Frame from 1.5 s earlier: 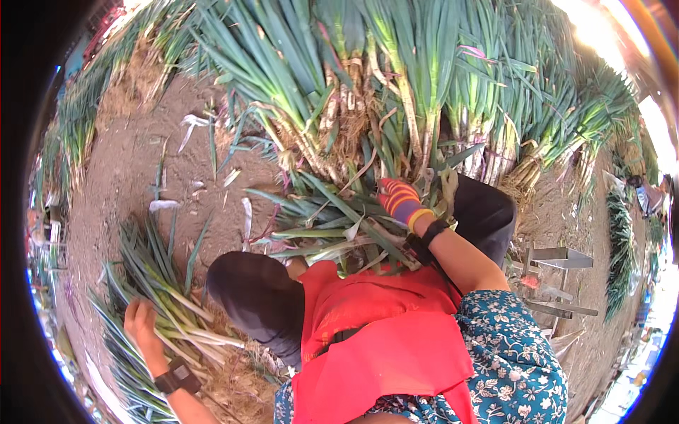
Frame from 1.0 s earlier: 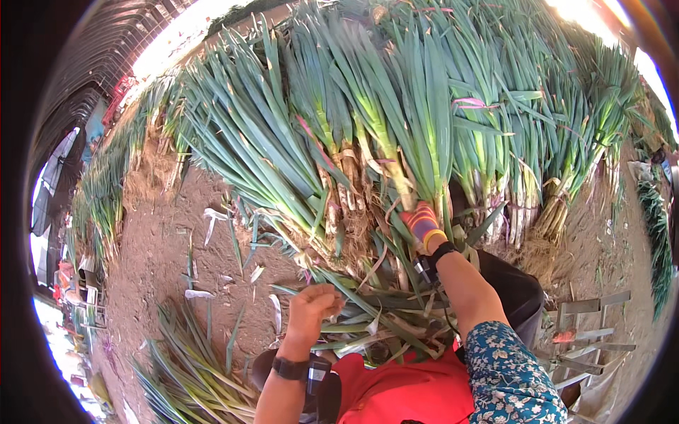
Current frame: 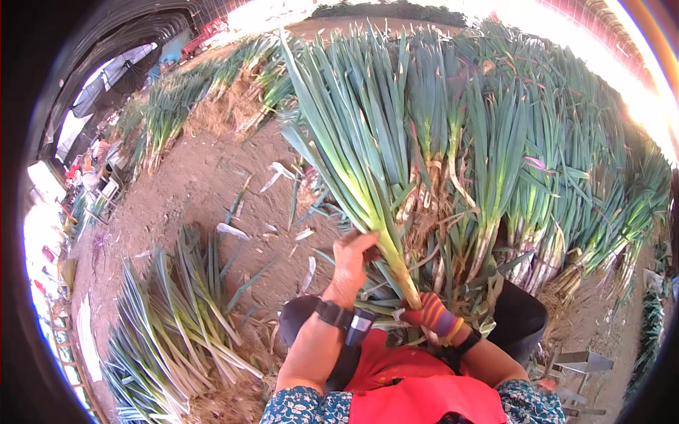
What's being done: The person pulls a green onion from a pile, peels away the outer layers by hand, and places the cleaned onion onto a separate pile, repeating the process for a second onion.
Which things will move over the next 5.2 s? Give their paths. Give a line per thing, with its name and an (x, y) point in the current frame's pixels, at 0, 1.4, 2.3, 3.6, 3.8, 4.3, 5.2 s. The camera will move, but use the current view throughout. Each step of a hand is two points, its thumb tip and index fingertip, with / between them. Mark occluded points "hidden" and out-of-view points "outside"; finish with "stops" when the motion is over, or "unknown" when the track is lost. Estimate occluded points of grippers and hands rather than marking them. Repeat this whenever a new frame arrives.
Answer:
large green onion with thick stalk: (380, 228) (338, 242) (345, 255) (346, 267) (346, 275) (310, 266) (281, 256)
left hand: (376, 233)/(379, 228) (343, 237)/(344, 230) (344, 242)/(354, 242) (317, 233)/(348, 243) (306, 241)/(343, 251) (253, 232)/(291, 236) (284, 241)/(294, 253)
right hand: (401, 317)/(402, 307) (436, 262)/(438, 253) (387, 269)/(392, 268) (383, 301)/(389, 300) (410, 310)/(416, 306) (406, 319)/(396, 284) (468, 329)/(467, 323)

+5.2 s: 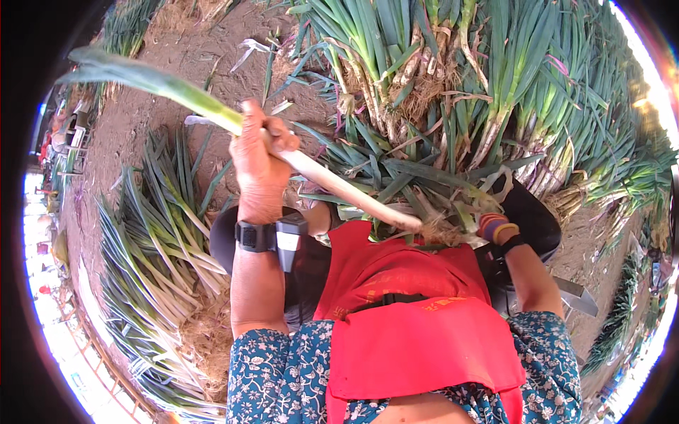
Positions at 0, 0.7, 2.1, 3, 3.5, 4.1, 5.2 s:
large green onion with thick stalk: (242, 125) (274, 126) (281, 129) (262, 136) (268, 137) (289, 125) (360, 123)
left hand: (245, 104)/(260, 120) (276, 97)/(288, 115) (277, 108)/(282, 113) (258, 118)/(266, 118) (256, 116)/(263, 117) (297, 120)/(287, 103) (406, 150)/(409, 150)
right hand: (469, 227)/(467, 220) (374, 184)/(377, 164) (432, 168)/(439, 156) (461, 162)/(460, 177) (465, 154)/(465, 141) (460, 169)/(463, 150) (449, 212)/(458, 204)

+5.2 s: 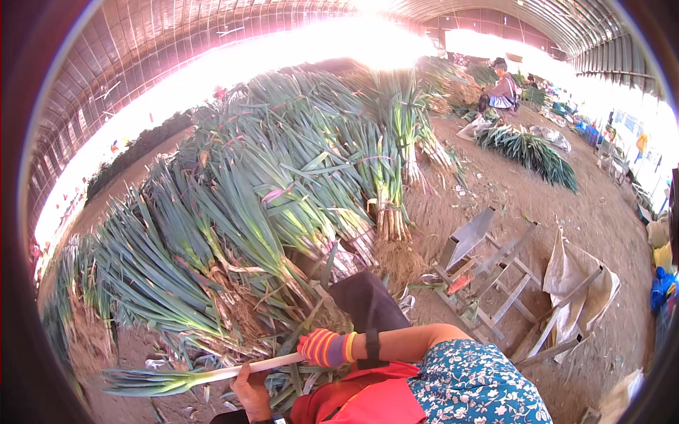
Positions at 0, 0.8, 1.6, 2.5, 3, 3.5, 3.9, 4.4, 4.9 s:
large green onion with thick stalk: (217, 375) (185, 384) outside outside outside outside outside outside hidden
left hand: (244, 366)/(248, 364) (218, 384)/(209, 374) (188, 422)/(190, 414) outside outside outside (236, 418)/(236, 418) outside unknown
right hand: (310, 359)/(308, 351) (296, 306)/(294, 314) (274, 394)/(273, 394) (240, 412)/(230, 410) (235, 419)/(215, 416) (281, 413)/(278, 410) (272, 405)/(264, 401) (338, 361)/(336, 358) (337, 362)/(337, 358)

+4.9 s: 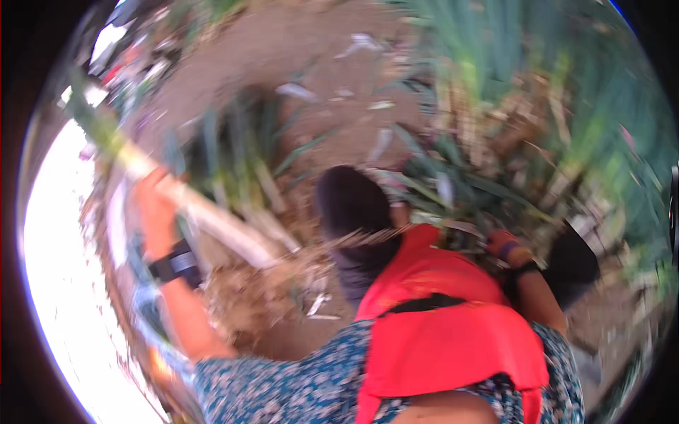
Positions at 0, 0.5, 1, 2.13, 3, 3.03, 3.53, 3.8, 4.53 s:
large green onion with thick stalk: (143, 170) hidden hidden (169, 269) stops
green onion with straight leaves: (570, 172) (590, 156) (591, 143) (493, 84) (325, 304) (333, 296) (269, 199) (286, 206) (399, 299)
left hand: (166, 186)/(162, 172) (347, 115)/(347, 112) (500, 173)/(495, 175) (449, 207)/(441, 197) (419, 159)/(416, 150) (419, 157)/(416, 149) (352, 128)/(351, 126) (358, 126)/(358, 126) (441, 172)/(442, 165)
right hand: (483, 247)/(486, 245) (526, 185)/(537, 180) (526, 183)/(533, 183) (477, 155)/(474, 134) (425, 179)/(413, 153) (424, 177)/(413, 152) (482, 206)/(483, 184) (475, 193)/(479, 167) (464, 198)/(458, 208)

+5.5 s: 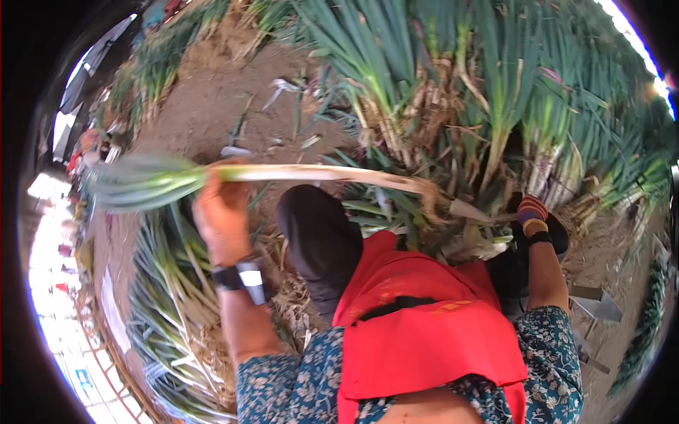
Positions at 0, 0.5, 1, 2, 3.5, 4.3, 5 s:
green onion with straight leaves: (236, 173) (285, 164) (300, 194) (302, 204) (296, 183) (303, 181) (190, 212)
left hand: (219, 169)/(233, 165) (265, 163)/(277, 162) (354, 189)/(354, 175) (358, 200)/(356, 191) (335, 185)/(334, 178) (377, 206)/(373, 190) (216, 221)/(221, 212)
right hand: (519, 206)/(523, 204) (411, 187)/(418, 149) (393, 196)/(387, 170) (408, 196)/(408, 187) (434, 208)/(432, 199) (377, 215)/(366, 186) (362, 254)/(363, 232)

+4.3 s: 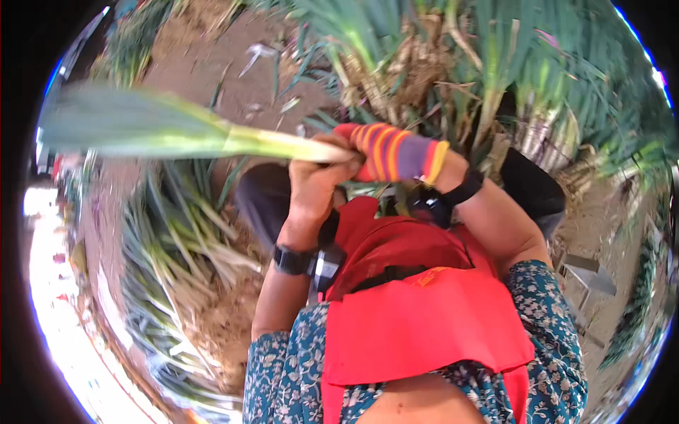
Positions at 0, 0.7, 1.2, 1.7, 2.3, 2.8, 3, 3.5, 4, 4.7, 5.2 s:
green onion with straight leaves: (271, 144) (158, 197) (172, 248) stops
green onion with splayed, bent leaves: (492, 98) (492, 98) (490, 91) (486, 70) (427, 35) (326, 47) (348, 46) (352, 80) (310, 100) (315, 102) (317, 107)
left hand: (354, 164)/(348, 147) (185, 202)/(188, 191) (195, 170)/(195, 164) (418, 96)/(417, 99) (401, 44)/(396, 38) (380, 109)/(377, 104) (399, 171)/(390, 167) (355, 133)/(361, 118) (303, 87)/(328, 83) (305, 89)/(337, 101) (312, 91)/(343, 106)
right hand: (356, 175)/(341, 143) (343, 218)/(343, 194) (473, 130)/(481, 129) (463, 121)/(471, 121) (429, 151)/(440, 149) (409, 120)/(405, 128) (426, 121)/(424, 133) (431, 146)/(431, 139) (408, 139)/(407, 133) (367, 148)/(378, 126) (374, 140)/(381, 134)

